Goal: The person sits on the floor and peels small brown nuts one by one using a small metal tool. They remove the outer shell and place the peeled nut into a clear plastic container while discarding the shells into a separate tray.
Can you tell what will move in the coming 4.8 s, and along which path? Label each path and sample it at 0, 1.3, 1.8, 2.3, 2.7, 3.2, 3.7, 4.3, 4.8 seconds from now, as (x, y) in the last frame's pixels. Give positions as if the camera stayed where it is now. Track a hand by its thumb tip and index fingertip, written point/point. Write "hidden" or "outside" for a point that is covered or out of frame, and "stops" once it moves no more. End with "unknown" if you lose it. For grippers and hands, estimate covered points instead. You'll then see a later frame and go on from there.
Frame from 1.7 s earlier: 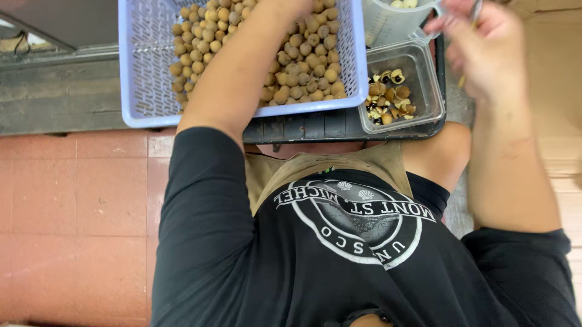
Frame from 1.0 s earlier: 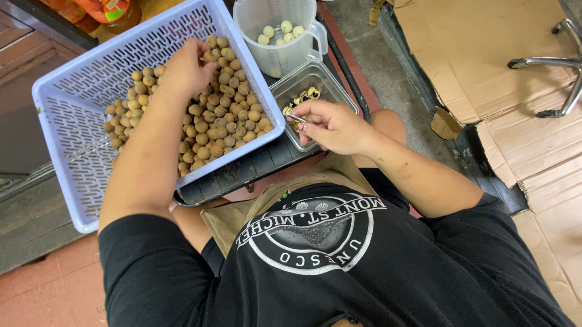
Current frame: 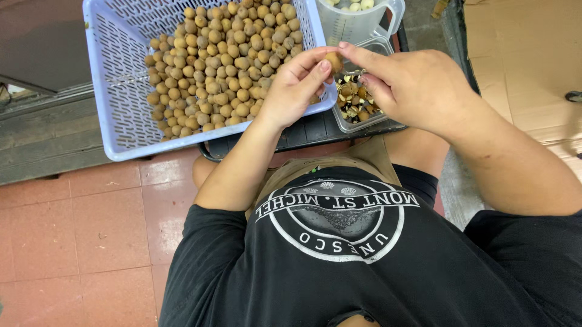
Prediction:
small metal peeling tool with yellow handle: hidden (357, 70) (368, 74) (364, 77) (367, 74) (362, 78) (360, 72) (357, 70) (358, 80)
small round brown nut: (332, 63) (352, 110) (349, 66) (350, 73) (348, 66) (348, 75) (346, 69) (342, 71) (338, 74)
left hand: (326, 65)/(338, 51) (345, 88)/(350, 110) (345, 75)/(353, 49) (347, 77)/(354, 57) (343, 72)/(351, 50) (348, 74)/(356, 62) (347, 42)/(351, 75) (347, 47)/(350, 64) (325, 44)/(344, 75)
right hand: (366, 81)/(343, 48) (361, 70)/(352, 53) (380, 84)/(375, 75) (373, 83)/(369, 75) (378, 85)/(374, 76) (371, 90)/(371, 78) (370, 84)/(372, 76) (365, 87)/(367, 80) (371, 85)/(370, 77)

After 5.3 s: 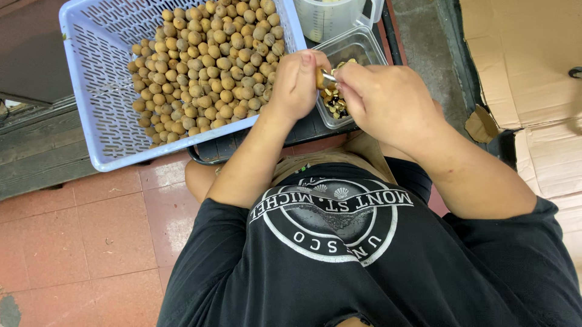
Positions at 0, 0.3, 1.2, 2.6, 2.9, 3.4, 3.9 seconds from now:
small metal peeling tool with yellow handle: (331, 78) (331, 80) (355, 84) (370, 46) (377, 46) hidden hidden
small round brown nut: (321, 78) (321, 79) (325, 73) (336, 62) (331, 60) (318, 43) (349, 65)
left hand: (311, 52)/(328, 77) (320, 47)/(332, 76) (321, 43)/(334, 81) (324, 61)/(330, 49) (317, 55)/(330, 43) (309, 51)/(311, 29) (344, 72)/(338, 59)
right hand: (341, 90)/(342, 83) (342, 88)/(343, 80) (344, 75)/(337, 93) (353, 54)/(349, 54) (361, 56)/(355, 58) (359, 77)/(355, 55) (360, 75)/(347, 50)

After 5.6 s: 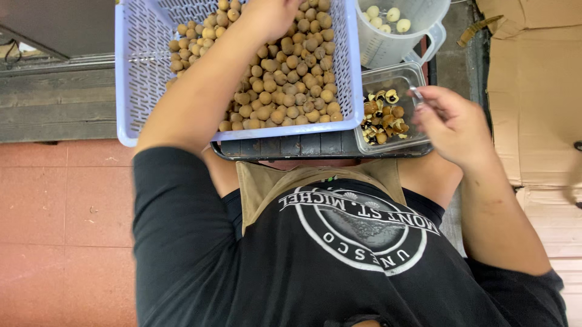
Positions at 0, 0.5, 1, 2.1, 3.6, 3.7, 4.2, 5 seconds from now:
small metal peeling tool with yellow handle: (418, 96) hidden hidden (409, 106) (396, 109) (392, 114) (400, 109) (396, 109)
small round brown nut: hidden (362, 86) (371, 91) (391, 92) (387, 105) (378, 111) (392, 108) (384, 106)
right hand: (420, 106)/(414, 88) (394, 108)/(378, 77) (402, 108)/(379, 84) (418, 115)/(415, 107) (398, 121)/(408, 116) (397, 123)/(408, 122) (407, 117)/(416, 118) (401, 118)/(404, 110)

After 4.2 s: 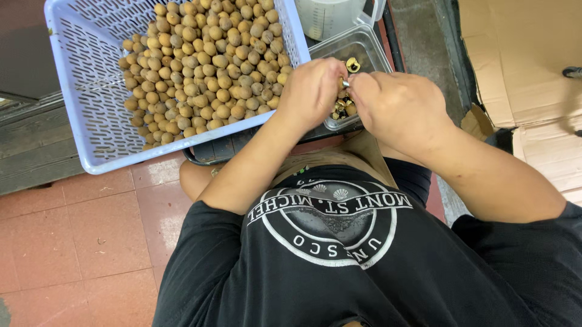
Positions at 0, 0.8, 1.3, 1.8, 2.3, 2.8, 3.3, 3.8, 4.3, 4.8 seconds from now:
small metal peeling tool with yellow handle: (346, 84) (342, 85) (370, 91) (360, 78) (364, 71) (346, 77) (373, 63) (372, 59) (379, 62) (367, 62)
small round brown nut: (341, 84) (334, 84) (331, 76) (332, 70) (332, 64) (338, 72) (341, 69) (343, 79) (342, 76) (342, 72)
left hand: (338, 62)/(342, 74) (329, 57)/(323, 96) (330, 45)/(336, 86) (328, 60)/(326, 63) (328, 73)/(336, 49) (333, 80)/(342, 57) (334, 69)/(341, 54) (334, 65)/(342, 55) (335, 67)/(329, 37) (341, 65)/(341, 33)
right hand: (355, 91)/(363, 90) (350, 93)/(351, 84) (348, 79)/(346, 96) (359, 84)/(353, 87) (348, 81)/(354, 65) (348, 79)/(350, 70) (356, 61)/(361, 62) (357, 61)/(357, 64) (361, 71)/(362, 61) (351, 69)/(357, 67)

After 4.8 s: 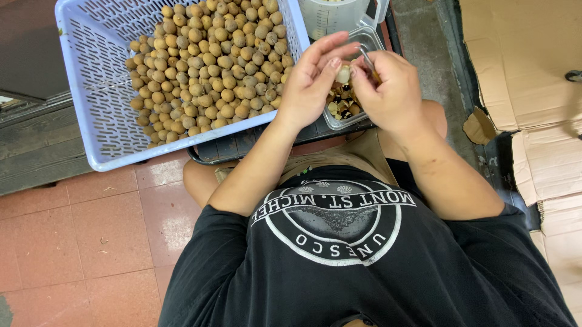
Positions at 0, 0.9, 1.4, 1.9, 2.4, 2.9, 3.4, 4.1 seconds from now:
small metal peeling tool with yellow handle: (369, 64) (363, 70) (378, 66) (367, 68) (364, 66) (395, 53) (382, 84) (364, 83)
small round brown nut: (344, 74) (338, 71) (345, 74) (339, 72) (337, 75) (333, 61) hidden hidden
left hand: (343, 66)/(343, 35) (343, 77)/(344, 41) (344, 78)/(354, 48) (343, 81)/(344, 42) (341, 80)/(344, 48) (329, 60)/(336, 44) unknown
right hand: (353, 70)/(359, 68) (352, 81)/(352, 61) (356, 67)/(357, 66) (355, 76)/(355, 64) (352, 71)/(355, 67) (375, 54)/(372, 57) (367, 92)/(370, 61) (372, 90)/(359, 79)

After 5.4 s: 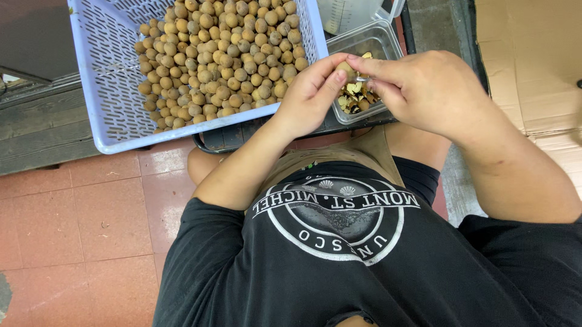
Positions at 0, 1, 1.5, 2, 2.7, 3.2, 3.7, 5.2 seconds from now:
small metal peeling tool with yellow handle: (363, 80) (381, 84) (374, 77) (368, 88) (368, 70) (365, 80) (360, 71) (371, 61)
small round brown nut: (346, 72) (354, 74) (355, 70) (354, 82) (358, 65) (357, 76) (345, 64) (352, 63)
left hand: (343, 75)/(355, 60) (353, 86)/(357, 63) (357, 82)/(360, 52) (351, 79)/(357, 78) (353, 60)/(354, 65) (356, 61)/(346, 81) (338, 42)/(347, 84) (335, 61)/(348, 49)
right hand: (373, 84)/(350, 64) (385, 93)/(386, 80) (381, 86)/(377, 77) (369, 96)/(375, 87) (371, 81)/(383, 83) (367, 87)/(375, 87) (361, 72)/(357, 89) (374, 68)/(367, 52)

